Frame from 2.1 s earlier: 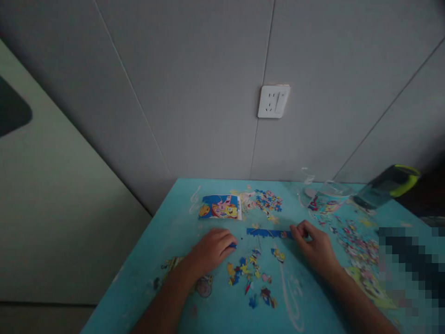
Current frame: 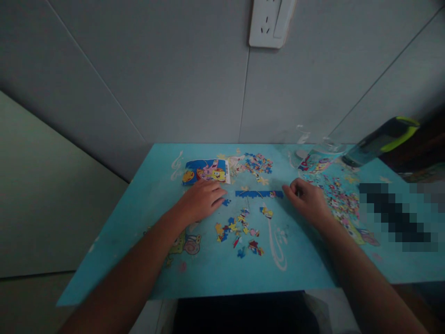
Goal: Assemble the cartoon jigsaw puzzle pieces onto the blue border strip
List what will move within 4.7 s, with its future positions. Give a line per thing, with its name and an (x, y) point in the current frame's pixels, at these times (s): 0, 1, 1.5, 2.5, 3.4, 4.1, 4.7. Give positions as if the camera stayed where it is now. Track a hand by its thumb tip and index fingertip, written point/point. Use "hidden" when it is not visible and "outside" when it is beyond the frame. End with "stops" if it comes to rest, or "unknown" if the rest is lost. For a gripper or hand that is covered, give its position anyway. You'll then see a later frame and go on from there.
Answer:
yellow patterned jigsaw piece: (268, 214) (269, 213) (267, 222) stops
left hand: (224, 199)/(225, 196) (227, 202)/(229, 201) (228, 201)/(229, 201) (225, 198)/(225, 199) (218, 196)/(215, 198) (227, 206)/(229, 203) (227, 206)/(226, 203)
right hand: (284, 188)/(294, 196) (270, 219)/(270, 213) (270, 228)/(266, 225) (275, 201)/(272, 201) (297, 181)/(297, 181) (291, 184)/(292, 186) (285, 189)/(283, 190)

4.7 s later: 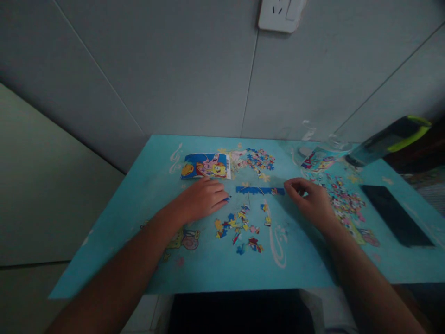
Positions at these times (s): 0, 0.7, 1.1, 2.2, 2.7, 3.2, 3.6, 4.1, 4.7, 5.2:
blue jigsaw piece: (227, 199) (227, 199) (226, 200) (263, 209) (278, 212) (284, 204) (288, 198) (285, 197) stops
left hand: (227, 202)/(226, 199) (223, 204)/(223, 196) (226, 203)/(225, 200) (266, 212)/(264, 213) (262, 228)/(269, 212) (242, 212)/(246, 207) (241, 217)/(247, 215) (241, 219)/(249, 217) (241, 219)/(249, 218) (229, 198)/(233, 196)
right hand: (288, 187)/(285, 188) (283, 190)/(282, 190) (283, 190)/(282, 190) (267, 215)/(267, 218) (282, 216)/(279, 212) unknown

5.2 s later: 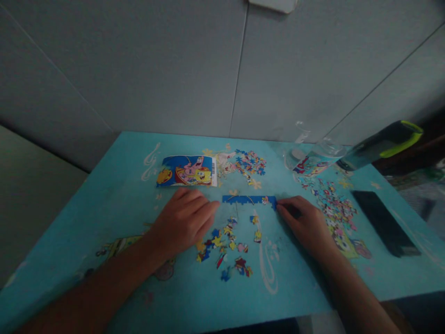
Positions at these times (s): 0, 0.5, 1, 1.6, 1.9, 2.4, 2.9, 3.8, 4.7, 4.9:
blue knobbed jigsaw piece: (226, 274) (226, 274) (226, 274) (228, 245) (231, 205) (227, 208) (226, 210) (227, 208) hidden hidden
left hand: (213, 211)/(219, 207) (199, 190)/(203, 188) (203, 194)/(208, 191) (208, 198)/(208, 198) (213, 204)/(218, 198) (216, 213)/(225, 206) (216, 213)/(227, 205) (215, 211)/(227, 205) stops
right hand: (281, 207)/(278, 205) (280, 210)/(276, 205) (246, 269)/(235, 262) (232, 246)/(232, 246) (232, 204)/(231, 205) (231, 209)/(229, 209) (231, 219)/(226, 218) (234, 216)/(225, 212) (246, 205)/(239, 200) (262, 189)/(256, 185)

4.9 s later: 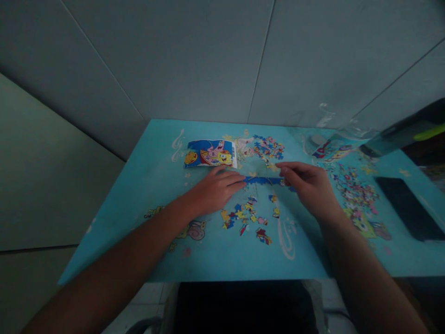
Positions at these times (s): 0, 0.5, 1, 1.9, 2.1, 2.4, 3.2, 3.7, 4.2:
right hand: (282, 170)/(276, 167) (284, 167)/(279, 165) (256, 200)/(248, 199) (245, 211)/(240, 207) (243, 214)/(239, 209) (245, 218)/(249, 215) (256, 234)/(249, 233) (266, 203)/(261, 202) (270, 243)/(263, 236)

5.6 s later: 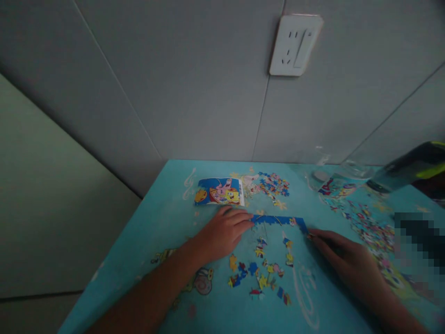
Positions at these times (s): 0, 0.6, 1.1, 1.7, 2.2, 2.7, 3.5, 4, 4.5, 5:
multicolored jigsaw piece: (309, 236) (314, 234) (314, 228) (310, 234) (309, 235) (301, 253) hidden hidden hidden hidden
dark blue jigsaw piece: (253, 268) (253, 268) (253, 268) (253, 268) (253, 268) (253, 268) (251, 266) (298, 236) (307, 235) (309, 237)
right hand: (314, 241)/(308, 233) (319, 241)/(311, 232) (320, 233)/(312, 228) (317, 237)/(310, 233) (316, 239)/(310, 235) (307, 255)/(303, 253) (256, 273)/(250, 264) (304, 238)/(298, 238) (313, 234)/(307, 231) (316, 239)/(308, 234)

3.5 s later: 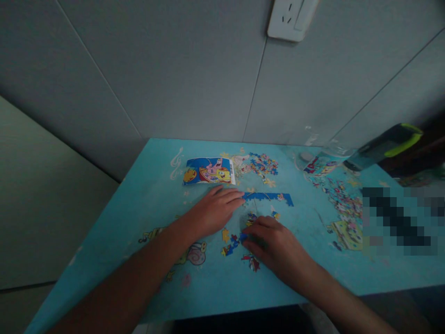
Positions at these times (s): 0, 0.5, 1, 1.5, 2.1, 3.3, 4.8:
dark blue jigsaw piece: (243, 237) (287, 209) (294, 208) (296, 209) (292, 210) stops
right hand: (248, 242)/(243, 236) (292, 210)/(286, 210) (299, 207)/(294, 205) (301, 210)/(294, 207) (297, 209)/(292, 207) (295, 214)/(289, 209) (296, 213)/(291, 209)

